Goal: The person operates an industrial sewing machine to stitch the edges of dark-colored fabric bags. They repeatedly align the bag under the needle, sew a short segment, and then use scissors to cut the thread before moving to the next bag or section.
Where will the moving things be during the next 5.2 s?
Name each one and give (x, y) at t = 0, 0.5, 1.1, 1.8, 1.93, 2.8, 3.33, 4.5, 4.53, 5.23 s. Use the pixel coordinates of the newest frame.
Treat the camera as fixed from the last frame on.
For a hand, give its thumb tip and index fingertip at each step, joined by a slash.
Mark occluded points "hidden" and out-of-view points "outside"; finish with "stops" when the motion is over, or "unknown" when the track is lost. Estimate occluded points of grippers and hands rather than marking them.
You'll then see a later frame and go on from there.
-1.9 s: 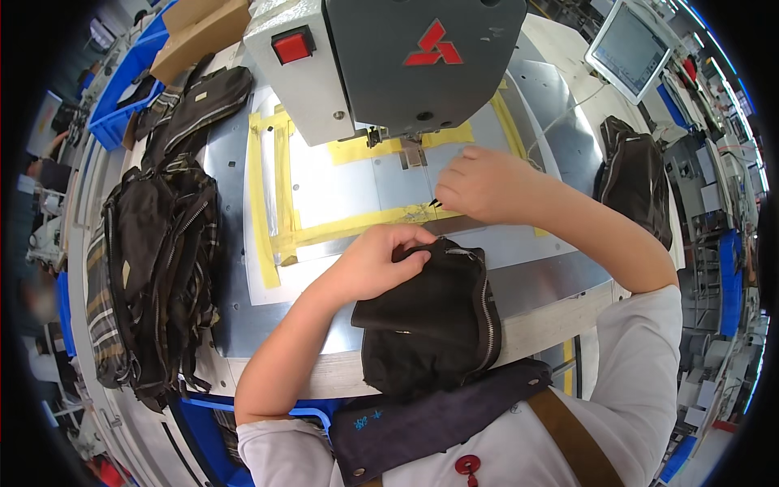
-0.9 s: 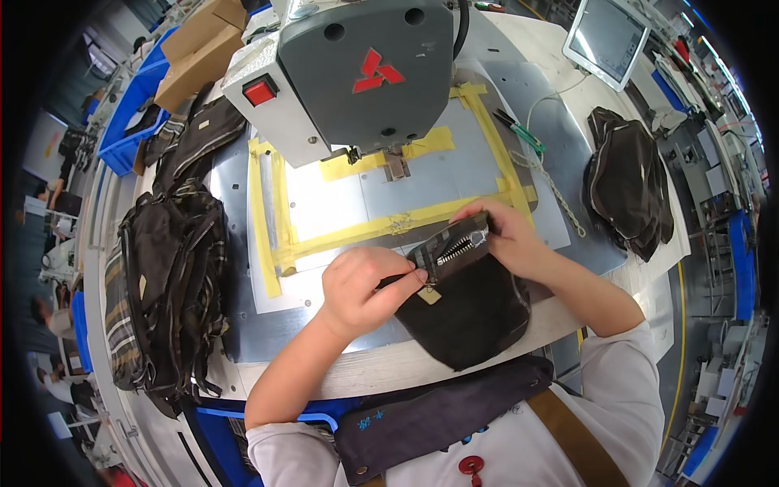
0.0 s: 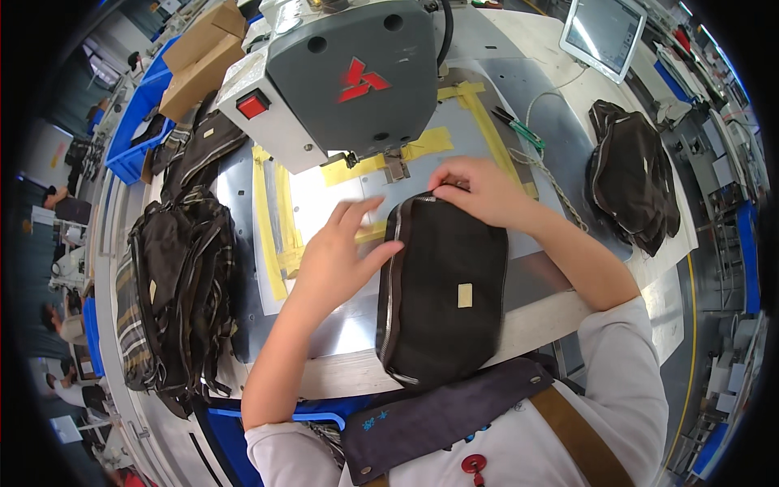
left hand: (393, 244)/(382, 235) (400, 221)/(400, 212) (406, 218)/(404, 217) (397, 212)/(395, 213) (401, 216)/(398, 215) (406, 224)/(403, 213) (404, 228)/(400, 217) (409, 225)/(401, 218) stops
right hand: (439, 194)/(435, 188) (429, 198)/(426, 192) (420, 203)/(416, 202) (427, 223)/(423, 214) (430, 227)/(425, 220) (420, 226)/(420, 215) (410, 211)/(411, 205) (418, 217)/(417, 204) stops

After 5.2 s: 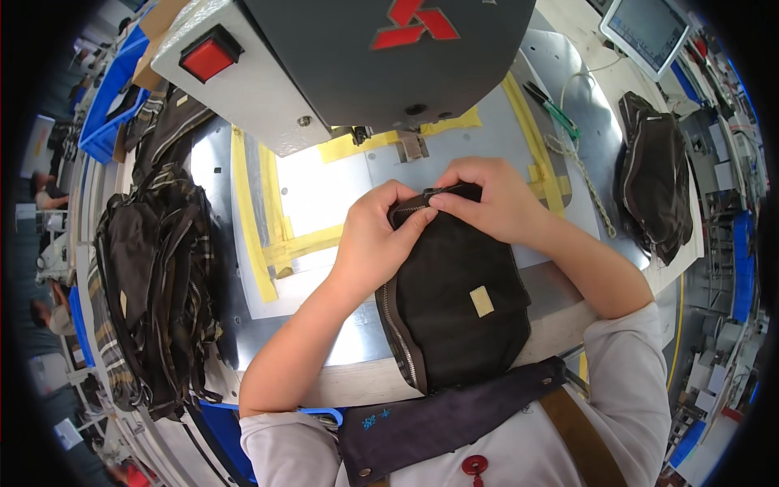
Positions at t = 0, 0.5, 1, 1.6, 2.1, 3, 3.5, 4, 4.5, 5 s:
black zippered fabric bag: (454, 292) (454, 294) (449, 278) (455, 247) (453, 255) (460, 254) (465, 252) (464, 254) stops
left hand: (428, 213)/(414, 210) (425, 212)/(412, 207) (397, 179)/(390, 178) (392, 148)/(380, 148) (389, 168)/(404, 155) (408, 182)/(415, 157) (414, 185)/(421, 154) (411, 187)/(418, 155) (412, 188)/(417, 155) (408, 195)/(418, 160)
right hand: (438, 203)/(442, 192) (433, 201)/(438, 193) (425, 170)/(435, 165) (429, 143)/(429, 140) (428, 146)/(428, 142) (427, 135)/(432, 128) (441, 132)/(443, 129) (430, 134)/(423, 125) (435, 136)/(439, 130) (441, 172)/(437, 160)

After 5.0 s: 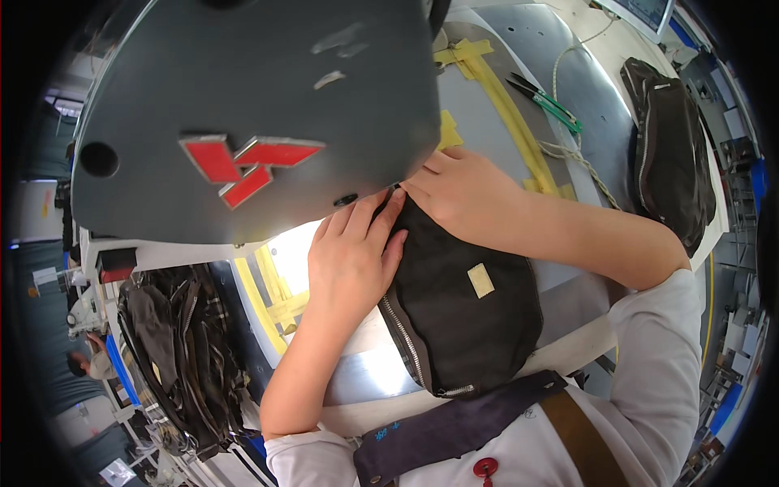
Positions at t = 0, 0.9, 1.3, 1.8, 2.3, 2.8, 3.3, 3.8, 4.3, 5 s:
left hand: (396, 234)/(398, 197) (391, 232)/(389, 199) (391, 232)/(387, 197) (392, 232)/(389, 199) (391, 228)/(387, 193) (390, 224)/(385, 188) (391, 233)/(387, 195) (390, 236)/(388, 199) (391, 233)/(387, 198) (387, 224)/(381, 187)
right hand: (428, 202)/(422, 189) (432, 205)/(414, 183) (431, 201)/(423, 189) (432, 199)/(422, 184) (431, 194)/(421, 179) (433, 184)/(412, 162) (436, 200)/(415, 175) (437, 202)/(418, 179) (433, 199)/(417, 180) (432, 186)/(411, 165)

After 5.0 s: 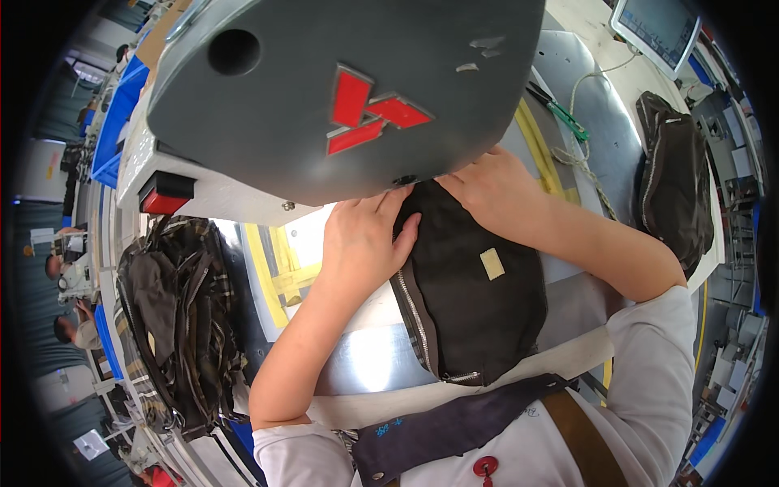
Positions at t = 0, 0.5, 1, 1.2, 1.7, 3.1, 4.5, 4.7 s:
black zippered fabric bag: (470, 280) (489, 302) (472, 356) (470, 355) (468, 353) (478, 352) (595, 299) (685, 184)
green-handled thread snips: (560, 112) (560, 112) (565, 99) (543, 106) (452, 202) (506, 200) stops
left hand: (409, 217)/(408, 182) (439, 229)/(434, 195) (440, 287)/(435, 268) (440, 288)/(436, 268) (442, 288)/(439, 269) (447, 279)/(433, 262) outside outside
right hand: (455, 187)/(438, 165) (482, 210)/(462, 199) (576, 116)/(577, 103) (554, 122)/(559, 115) (462, 220)/(468, 205) (460, 275)/(467, 264) (676, 240)/(672, 213) unknown

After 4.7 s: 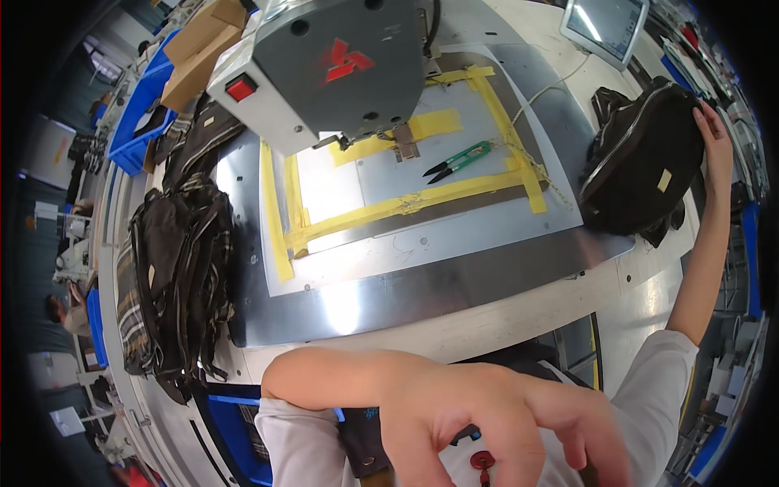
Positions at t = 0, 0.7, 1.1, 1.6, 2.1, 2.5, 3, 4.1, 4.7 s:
black zippered fabric bag: (643, 162) (627, 168) stops
green-handled thread snips: (459, 161) (449, 166) (482, 166) (526, 136) (536, 139) stops
black zippered fabric bag: (166, 258) (166, 258) (166, 258) (166, 258) (170, 263) (306, 284) (464, 268) (423, 283) (407, 290)
left hand: outside outside outside (233, 304)/(256, 297) (151, 338)/(139, 328) (240, 362)/(233, 354) (414, 196)/(405, 187) (383, 194)/(381, 183) (386, 216)/(389, 202)
right hand: (698, 110)/(696, 100) (459, 185)/(447, 170) (490, 170)/(481, 160) (526, 140)/(518, 126) (479, 185)/(472, 177) (470, 196)/(457, 184) (442, 195)/(437, 207) (411, 185)/(416, 180) (411, 208)/(411, 204)

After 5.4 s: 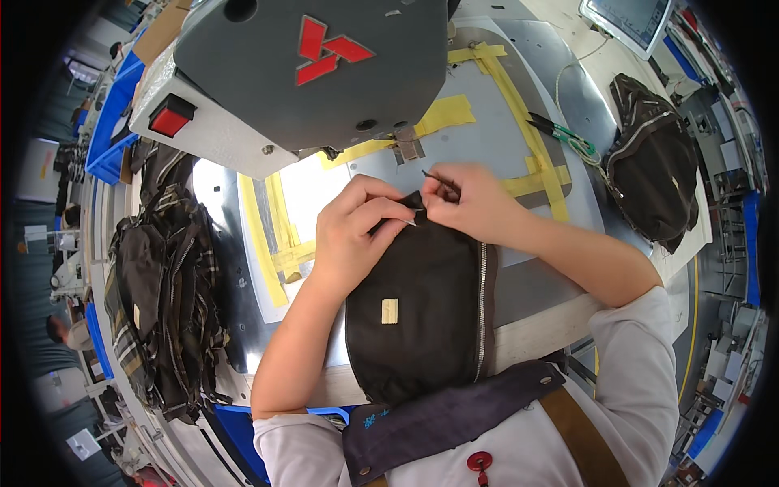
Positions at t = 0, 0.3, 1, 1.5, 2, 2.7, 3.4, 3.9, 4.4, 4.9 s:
right hand: (424, 210)/(428, 204) (421, 189)/(421, 185) (425, 206)/(424, 198) (430, 207)/(434, 204) (428, 208)/(436, 207) (424, 189)/(422, 186) (418, 198)/(422, 200) (424, 209)/(428, 208) (427, 203)/(431, 200) (427, 205)/(430, 202)

